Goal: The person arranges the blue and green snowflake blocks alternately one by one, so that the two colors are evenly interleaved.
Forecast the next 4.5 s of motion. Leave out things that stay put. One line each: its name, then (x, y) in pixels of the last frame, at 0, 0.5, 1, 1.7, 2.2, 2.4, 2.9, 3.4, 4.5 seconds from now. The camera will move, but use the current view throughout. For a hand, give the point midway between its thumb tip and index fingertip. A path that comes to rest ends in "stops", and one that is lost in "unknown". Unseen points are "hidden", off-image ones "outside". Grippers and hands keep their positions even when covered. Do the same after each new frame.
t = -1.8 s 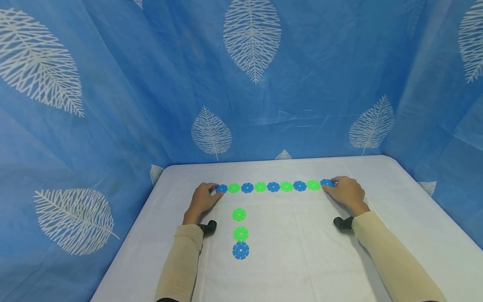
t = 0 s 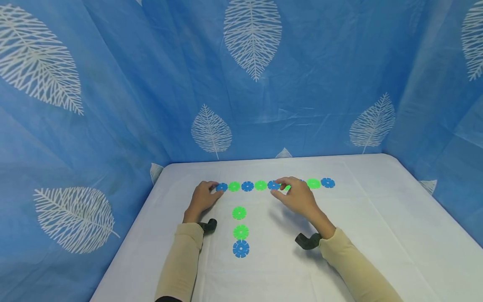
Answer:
green snowflake block: (241, 232) (241, 232) (241, 232) (241, 232) (241, 233) (241, 233) (243, 232) (246, 229) (303, 184)
right hand: (273, 189) (249, 215) (244, 229) (242, 234) (241, 234) (243, 234) (243, 233) (247, 230) (306, 186)

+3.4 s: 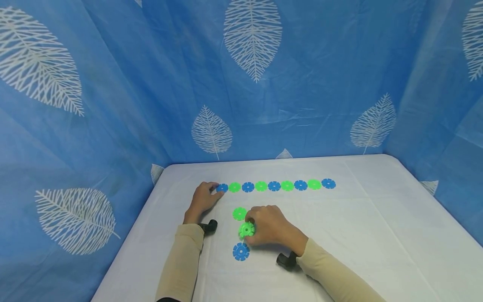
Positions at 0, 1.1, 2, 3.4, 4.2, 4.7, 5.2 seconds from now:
green snowflake block: (247, 230) (304, 185) (339, 179) (343, 179) (344, 183) stops
right hand: (247, 231) (306, 187) (343, 181) (344, 178) (271, 190) (253, 213) (243, 236)

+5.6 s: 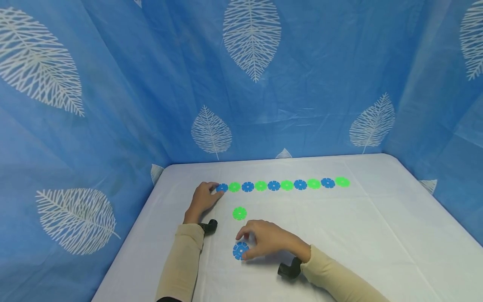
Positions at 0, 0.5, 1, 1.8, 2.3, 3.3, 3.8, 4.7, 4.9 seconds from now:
blue snowflake block: (241, 251) (241, 251) (241, 250) (241, 253) (244, 248) (299, 180) (336, 168) (360, 182) (359, 181)
right hand: (241, 251) (244, 255) (243, 254) (241, 255) (244, 250) (301, 183) (340, 171) (366, 185) (366, 185)

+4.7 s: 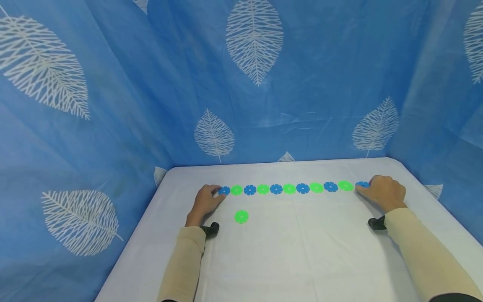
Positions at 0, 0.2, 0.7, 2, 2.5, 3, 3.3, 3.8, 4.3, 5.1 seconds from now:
right hand: (369, 189) (369, 189) (366, 188) (319, 160) (283, 175) (253, 199) (244, 211) (243, 218) (242, 219) (249, 212)

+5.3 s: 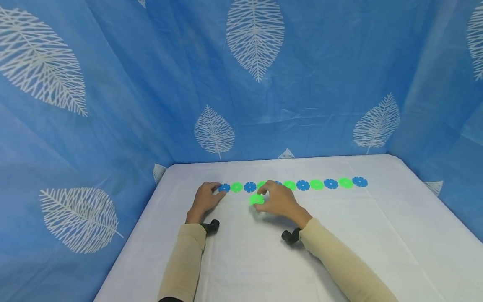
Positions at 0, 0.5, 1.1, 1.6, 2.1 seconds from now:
green snowflake block: (257, 200) (297, 176) (349, 169) (378, 176) (377, 180)
right hand: (258, 201) (299, 179) (352, 170) (383, 180) (385, 184)

